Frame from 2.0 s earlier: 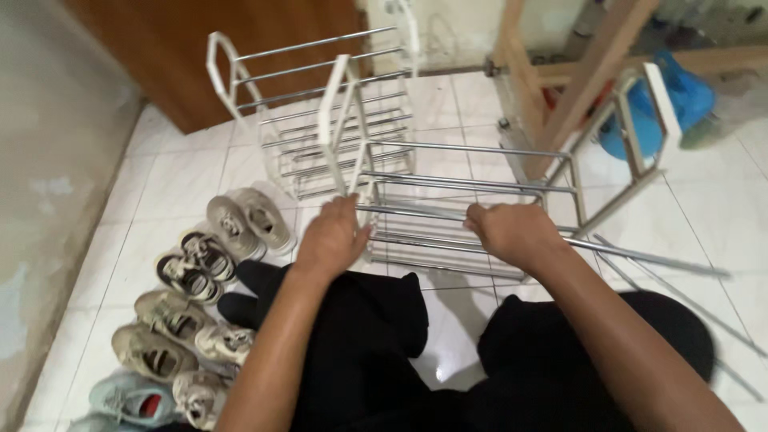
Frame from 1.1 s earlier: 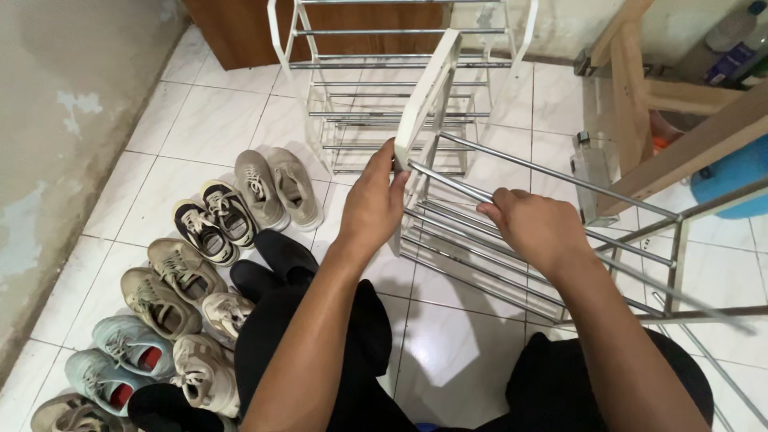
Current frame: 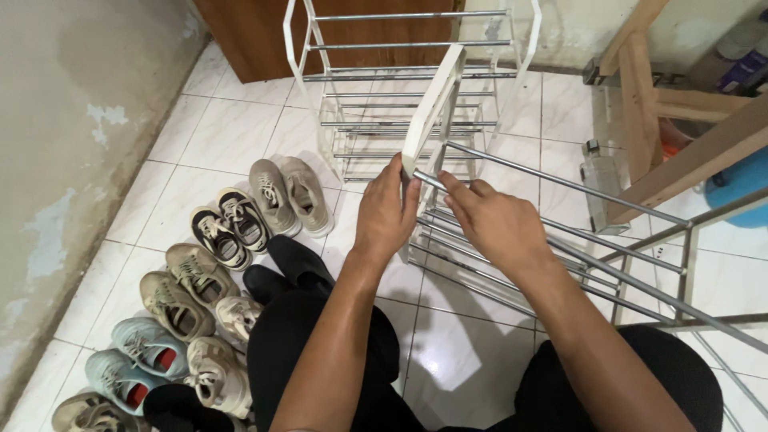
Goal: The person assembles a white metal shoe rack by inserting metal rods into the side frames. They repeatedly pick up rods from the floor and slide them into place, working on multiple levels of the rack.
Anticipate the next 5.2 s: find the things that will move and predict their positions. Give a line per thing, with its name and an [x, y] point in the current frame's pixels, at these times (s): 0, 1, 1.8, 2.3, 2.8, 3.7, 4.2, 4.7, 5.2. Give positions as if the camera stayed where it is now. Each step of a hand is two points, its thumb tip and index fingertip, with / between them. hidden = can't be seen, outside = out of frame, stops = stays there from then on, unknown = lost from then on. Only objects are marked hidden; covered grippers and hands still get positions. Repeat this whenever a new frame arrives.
white shoe rack with metal rods: [528, 238] [531, 228] [529, 230] [525, 228] [528, 222] [548, 226] [548, 226] [554, 218] [542, 217]
chrome metal rod: [582, 257] [576, 240] [580, 243] [570, 229] [575, 224] [601, 236] [584, 217] [580, 229] [579, 236]
left hand: [417, 180]/[405, 152] [419, 188]/[402, 156] [423, 185]/[415, 154] [419, 178]/[410, 145] [420, 177]/[412, 146] [506, 250]/[519, 232] [687, 310]/[725, 301] outside outside
right hand: [455, 203]/[444, 175] [433, 182]/[443, 194] [440, 184]/[451, 200] [463, 204]/[468, 184] [480, 196]/[498, 200] [655, 268]/[676, 240] outside outside outside

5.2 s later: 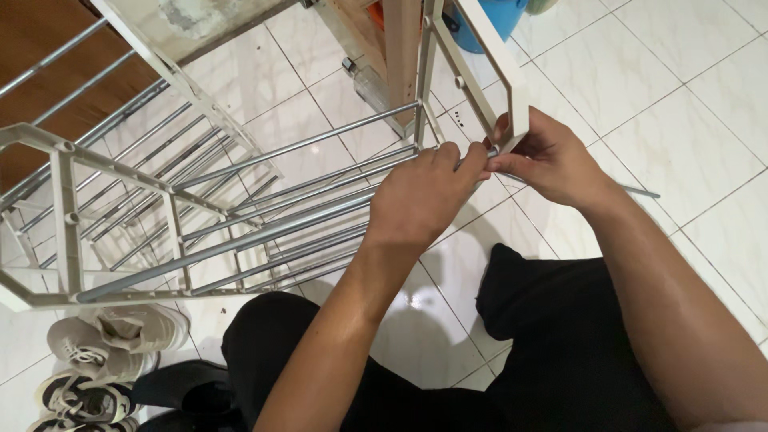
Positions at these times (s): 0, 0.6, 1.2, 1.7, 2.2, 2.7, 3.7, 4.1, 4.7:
white shoe rack with metal rods: [294, 202] [290, 202] [280, 204] [288, 199] [309, 208] stops
chrome metal rod: [292, 223] [281, 228] [267, 235] [275, 218] [292, 279] stops
chrome metal rod: [607, 217] [607, 217] [607, 217] [607, 217] [607, 217] [607, 217] [595, 234] [626, 221] [600, 231]
left hand: [485, 177]/[470, 153] [467, 169]/[446, 170] [462, 160]/[436, 173] [449, 178]/[453, 136] [456, 261]/[465, 230] [487, 275]/[488, 265] [494, 229]/[497, 217] [517, 233]/[510, 231] [465, 273]/[447, 269]
right hand: [494, 164]/[495, 139] [474, 177]/[497, 161] [463, 179]/[486, 163] [462, 172]/[493, 155] [526, 238]/[550, 218] [605, 246]/[614, 240] [577, 249]/[573, 239] [591, 239]/[589, 230] [588, 222]/[618, 207]

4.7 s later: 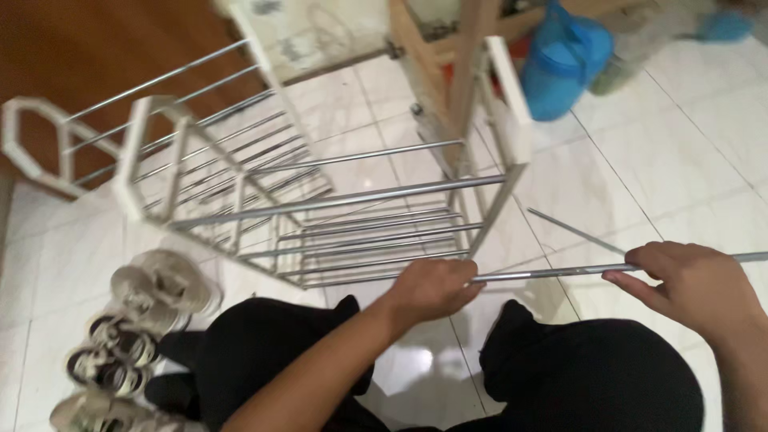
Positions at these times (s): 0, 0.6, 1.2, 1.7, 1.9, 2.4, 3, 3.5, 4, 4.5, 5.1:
white shoe rack with metal rods: [354, 204] [354, 204] [383, 232] [378, 228] [380, 223] [385, 223] [376, 223] [361, 216] [364, 216] [363, 223] [361, 223]
chrome metal rod: [606, 269] [442, 263] [394, 213] [355, 184] [349, 177] [341, 181] [334, 180] [323, 173] [315, 175] [290, 189] [285, 177]
left hand: [481, 288]/[467, 283] [220, 262]/[195, 254] [209, 262]/[211, 261] [204, 230]/[214, 229] [206, 228]/[218, 231] [211, 211]/[225, 224] [170, 226]/[182, 216] [194, 240]/[186, 223] [209, 255]/[192, 216] [210, 262]/[179, 216] [213, 263]/[176, 218]
right hand: [607, 275]/[638, 269] [445, 258]/[452, 244] [385, 216]/[366, 198] [330, 202]/[334, 187] [313, 202]/[342, 187] [311, 196]/[342, 187] [290, 200]/[301, 190] [270, 197]/[266, 189] [247, 207]/[248, 199] [220, 216]/[243, 211] [227, 221]/[242, 203]

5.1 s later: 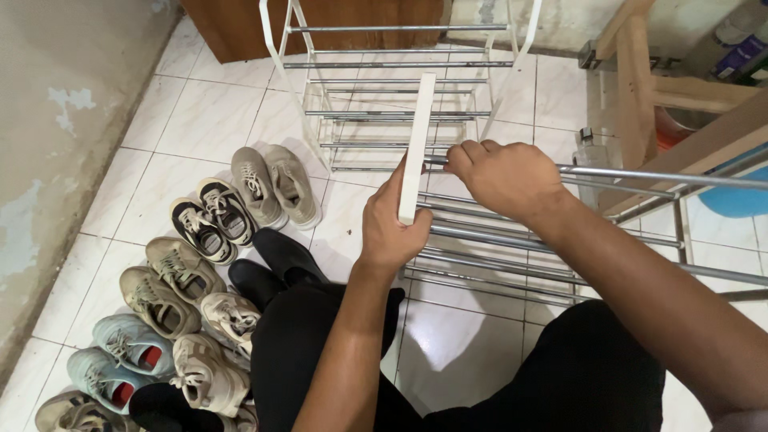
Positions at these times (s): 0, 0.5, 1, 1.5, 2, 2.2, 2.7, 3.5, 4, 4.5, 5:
white shoe rack with metal rods: [534, 230] [530, 232] [518, 224] [519, 226] [515, 226] [516, 225] [501, 226] [515, 235] [520, 231] [554, 235] [522, 196]
chrome metal rod: [596, 172] [589, 158] [581, 158] [578, 161] [574, 159] [576, 159] [563, 169] [588, 173] [597, 167] [638, 171] [610, 142]
left hand: [420, 208]/[413, 148] [416, 204]/[407, 149] [411, 211]/[398, 152] [412, 212]/[397, 153] [411, 211]/[398, 152] [412, 208]/[398, 151] [398, 209]/[389, 148] [406, 210]/[389, 156] [408, 201]/[399, 186] [406, 197]/[383, 171] [676, 178]/[749, 131]
right hand: [448, 173]/[467, 162] [444, 158]/[462, 168] [449, 169]/[455, 159] [430, 166]/[444, 158] [461, 161]/[481, 168] [451, 150]/[487, 171] [478, 174]/[487, 154] [492, 182]/[503, 165] [507, 167]/[531, 167] [577, 184]/[609, 148] outside

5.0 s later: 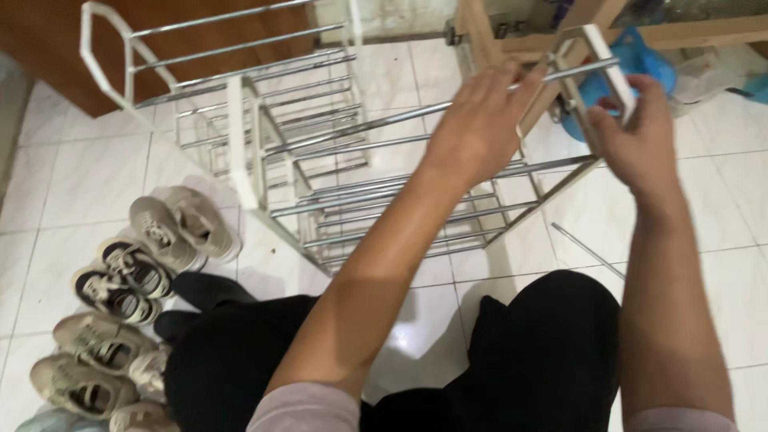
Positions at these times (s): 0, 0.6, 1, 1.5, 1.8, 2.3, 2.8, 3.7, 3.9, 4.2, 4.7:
white shoe rack with metal rods: [402, 174] [405, 188] [405, 188] [394, 186] [385, 196] [374, 200] stops
chrome metal rod: [442, 107] [421, 136] [421, 146] [415, 149] [395, 153] [384, 160] [381, 164] [383, 167] [382, 168] [382, 169] [374, 169]
left hand: [503, 123]/[534, 70] [533, 103]/[590, 60] [532, 120]/[578, 71] [550, 122]/[545, 112] [557, 108]/[528, 129] [536, 119]/[528, 121] [527, 129]/[524, 117] [522, 136]/[523, 125] stops
right hand: [602, 109]/[630, 81] [606, 89]/[610, 72] [608, 86]/[611, 69] [598, 86]/[604, 69] [625, 87]/[580, 93] [541, 123]/[533, 133] [540, 126]/[535, 139] [553, 120]/[536, 139] [545, 110]/[542, 142] [543, 113]/[542, 142] [538, 116]/[537, 142]

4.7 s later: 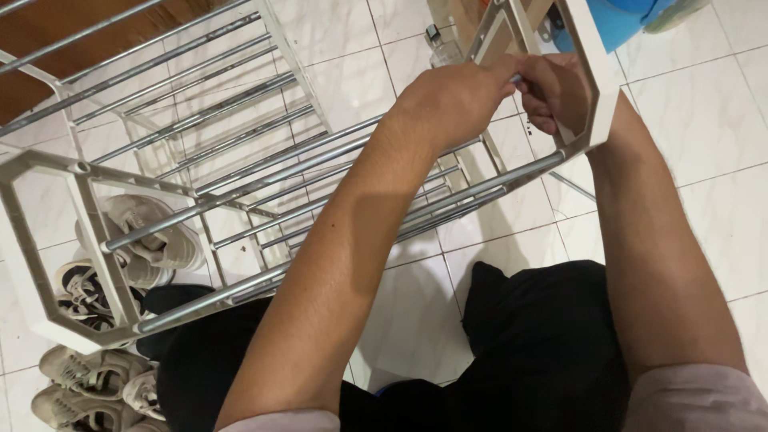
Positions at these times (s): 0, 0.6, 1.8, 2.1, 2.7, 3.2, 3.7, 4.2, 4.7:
left hand: [509, 87]/[507, 75] [517, 86]/[492, 88] [514, 82]/[516, 67] [508, 82]/[512, 69] [505, 101]/[524, 62] [511, 87]/[514, 75] [500, 98]/[501, 103] [507, 89]/[515, 72] [493, 91]/[490, 88]
right hand: [522, 55]/[523, 93] [543, 40]/[523, 86] [537, 60]/[543, 84] [538, 57]/[537, 91] [543, 151]/[550, 122] [542, 112]/[565, 86] [539, 110]/[560, 86] [534, 122]/[554, 76] [531, 121]/[552, 88]

